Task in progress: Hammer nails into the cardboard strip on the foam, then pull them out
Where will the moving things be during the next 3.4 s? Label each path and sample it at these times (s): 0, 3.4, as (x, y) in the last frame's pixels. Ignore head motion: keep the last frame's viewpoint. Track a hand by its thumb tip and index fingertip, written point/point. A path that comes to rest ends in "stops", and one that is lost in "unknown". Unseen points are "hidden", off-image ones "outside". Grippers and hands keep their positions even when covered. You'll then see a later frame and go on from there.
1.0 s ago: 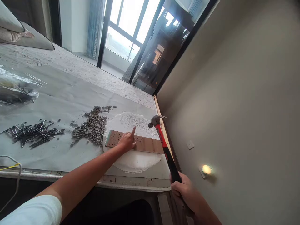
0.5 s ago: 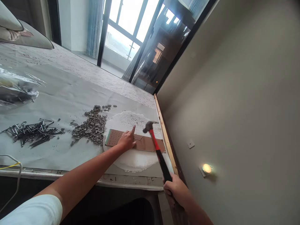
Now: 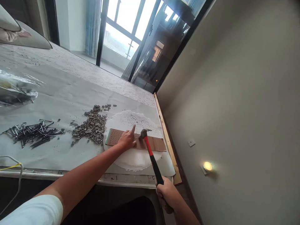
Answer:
red and black claw hammer: (152, 158) (150, 126)
left hand: (135, 142)/(135, 124) (114, 149)/(122, 148)
right hand: (161, 190)/(160, 186) (137, 132)/(138, 129)

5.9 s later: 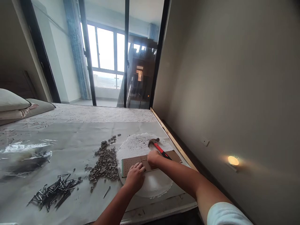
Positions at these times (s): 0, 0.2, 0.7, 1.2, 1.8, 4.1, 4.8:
left hand: (142, 177)/(146, 171) (141, 176)/(146, 172) (143, 174)/(146, 173) (143, 175)/(146, 173) (145, 162)/(147, 163) (146, 169)/(146, 173) (144, 159)/(146, 164)

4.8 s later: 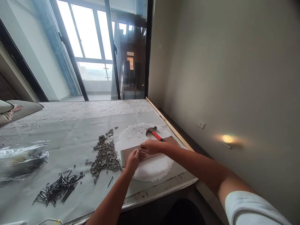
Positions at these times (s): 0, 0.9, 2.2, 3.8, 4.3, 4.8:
left hand: (141, 148)/(144, 153) (140, 152)/(142, 150) (138, 154)/(139, 151) stops

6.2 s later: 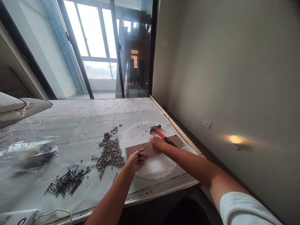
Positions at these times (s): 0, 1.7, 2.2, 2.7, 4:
left hand: (143, 153)/(143, 149) (139, 148)/(143, 148) (138, 149)/(139, 148) stops
right hand: (150, 146)/(150, 142) (150, 137)/(147, 138) (145, 141)/(144, 142) (148, 148)/(147, 148) (137, 147)/(135, 147)

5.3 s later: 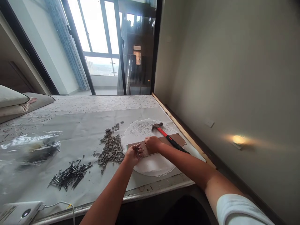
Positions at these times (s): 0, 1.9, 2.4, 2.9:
small bunch of metal nails: (138, 150) (117, 170) (118, 175) (120, 173)
left hand: (138, 147)/(139, 144) (113, 174)/(117, 169) (115, 174)/(117, 168) (121, 177)/(119, 173)

